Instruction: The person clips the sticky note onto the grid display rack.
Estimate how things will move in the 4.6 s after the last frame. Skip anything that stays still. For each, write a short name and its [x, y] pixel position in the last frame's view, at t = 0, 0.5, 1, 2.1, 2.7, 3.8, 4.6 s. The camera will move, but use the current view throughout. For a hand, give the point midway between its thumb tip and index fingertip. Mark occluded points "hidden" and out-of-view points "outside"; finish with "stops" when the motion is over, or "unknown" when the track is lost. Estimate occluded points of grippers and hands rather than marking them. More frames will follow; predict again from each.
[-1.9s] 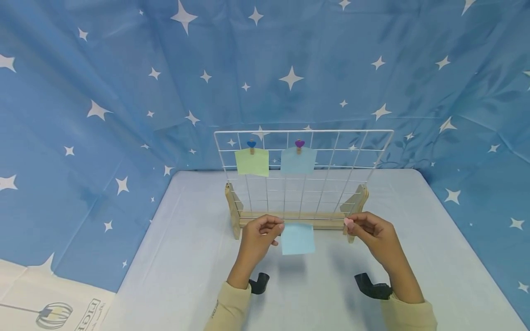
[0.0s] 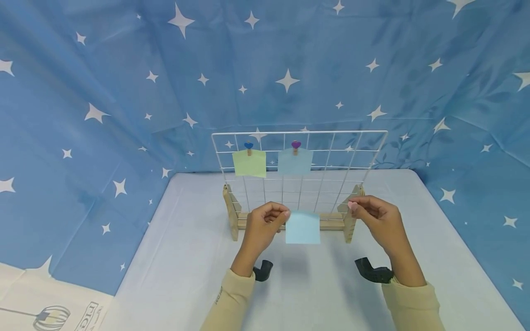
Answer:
light blue sticky note: [303, 228] [305, 225] [304, 222] [311, 210] [315, 204] [322, 197] [329, 190]
wooden clip with pink heart: [351, 208] [351, 205] [351, 202] [354, 192] [356, 189] [356, 179] [356, 168]
left hand: [293, 213] [295, 211] [295, 207] [302, 196] [306, 188] [314, 181] [320, 176]
right hand: [354, 205] [355, 202] [355, 199] [360, 187] [361, 182] [362, 175] [363, 163]

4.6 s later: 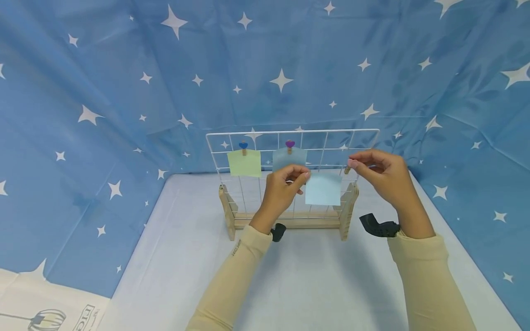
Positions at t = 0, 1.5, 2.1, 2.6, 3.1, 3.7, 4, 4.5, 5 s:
light blue sticky note: [323, 188] [332, 177] [334, 175] [335, 171] [335, 167] [335, 165] [336, 164] [336, 164] [333, 160]
wooden clip with pink heart: [349, 166] [353, 156] [354, 152] [354, 149] [350, 147] [346, 146] [343, 145] [339, 146] [338, 146]
left hand: [314, 174] [323, 164] [326, 160] [327, 157] [327, 153] stops
right hand: [355, 161] [360, 150] [363, 147] [363, 144] [359, 142] [356, 140] [351, 141] [345, 141] [342, 140]

